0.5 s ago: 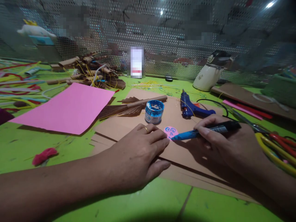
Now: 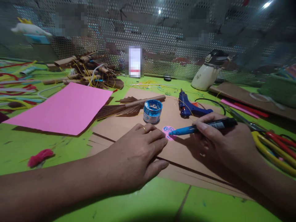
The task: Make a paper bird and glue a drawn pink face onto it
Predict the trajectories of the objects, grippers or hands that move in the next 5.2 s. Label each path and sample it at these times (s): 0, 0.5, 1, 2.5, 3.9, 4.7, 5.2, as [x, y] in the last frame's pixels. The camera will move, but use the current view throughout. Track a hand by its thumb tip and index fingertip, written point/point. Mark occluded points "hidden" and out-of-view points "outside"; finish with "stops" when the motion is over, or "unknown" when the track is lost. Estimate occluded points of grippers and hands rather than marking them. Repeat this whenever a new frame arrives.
blue marker with black end: [202, 128] [201, 129] [201, 129] [211, 124] [207, 126] [204, 128] [206, 129]
right hand: [195, 123]/[199, 130] [194, 125]/[196, 133] [194, 126]/[197, 132] [202, 118]/[205, 126] [199, 121]/[201, 129] [196, 124]/[198, 131] [198, 125]/[201, 134]

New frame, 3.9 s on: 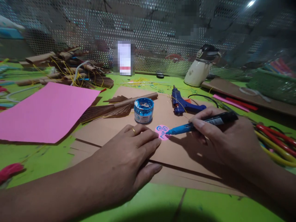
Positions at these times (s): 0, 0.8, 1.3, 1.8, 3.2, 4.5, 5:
blue marker with black end: [200, 125] [197, 126] [199, 127] [197, 126] hidden [205, 119] [193, 83]

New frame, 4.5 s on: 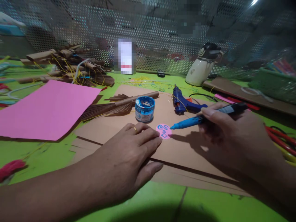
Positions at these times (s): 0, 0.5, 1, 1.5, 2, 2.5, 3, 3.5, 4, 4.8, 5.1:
blue marker with black end: [207, 117] [196, 80] [154, 90] [205, 87] [200, 117] [193, 124] [191, 125] [193, 124] [193, 124] [194, 122] [192, 121]
left hand: [162, 161]/[162, 147] [160, 167]/[159, 151] [158, 168]/[156, 151] [158, 171]/[158, 155] [159, 167]/[163, 147] [160, 166]/[164, 144] stops
right hand: [198, 111]/[202, 123] [193, 79]/[186, 84] [145, 93]/[148, 100] [212, 73]/[198, 89] [202, 107]/[200, 120] [192, 113]/[195, 128] [190, 115]/[192, 129] [190, 115]/[195, 131] [193, 113]/[196, 129] [191, 114]/[197, 133] [193, 112]/[193, 126]

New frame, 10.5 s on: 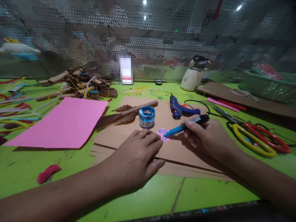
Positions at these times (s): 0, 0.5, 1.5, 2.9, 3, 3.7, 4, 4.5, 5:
blue marker with black end: [186, 126] [185, 127] [186, 127] [202, 113] [203, 111] [215, 102] [216, 102] [215, 103] [198, 118]
left hand: [164, 161]/[164, 147] [164, 161]/[165, 147] [164, 161]/[165, 146] [164, 162]/[164, 146] [165, 162]/[163, 149] [165, 161]/[161, 152] [165, 160]/[161, 153] [163, 162]/[161, 151] [165, 162]/[164, 146]
right hand: [184, 120]/[186, 133] [182, 122]/[187, 136] [183, 121]/[186, 134] [201, 106]/[204, 115] [202, 105]/[207, 115] [213, 101]/[214, 99] [211, 104]/[211, 98] [220, 98]/[210, 99] [198, 112]/[196, 114]

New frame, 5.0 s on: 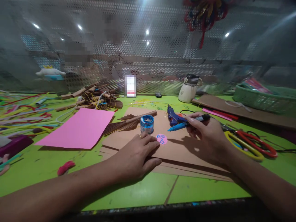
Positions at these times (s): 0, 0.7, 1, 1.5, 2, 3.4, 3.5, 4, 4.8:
blue marker with black end: [188, 123] [180, 128] [179, 129] stops
right hand: [187, 118]/[187, 120] [177, 124]/[180, 128] [177, 126]/[179, 129] [174, 127]/[177, 130] stops

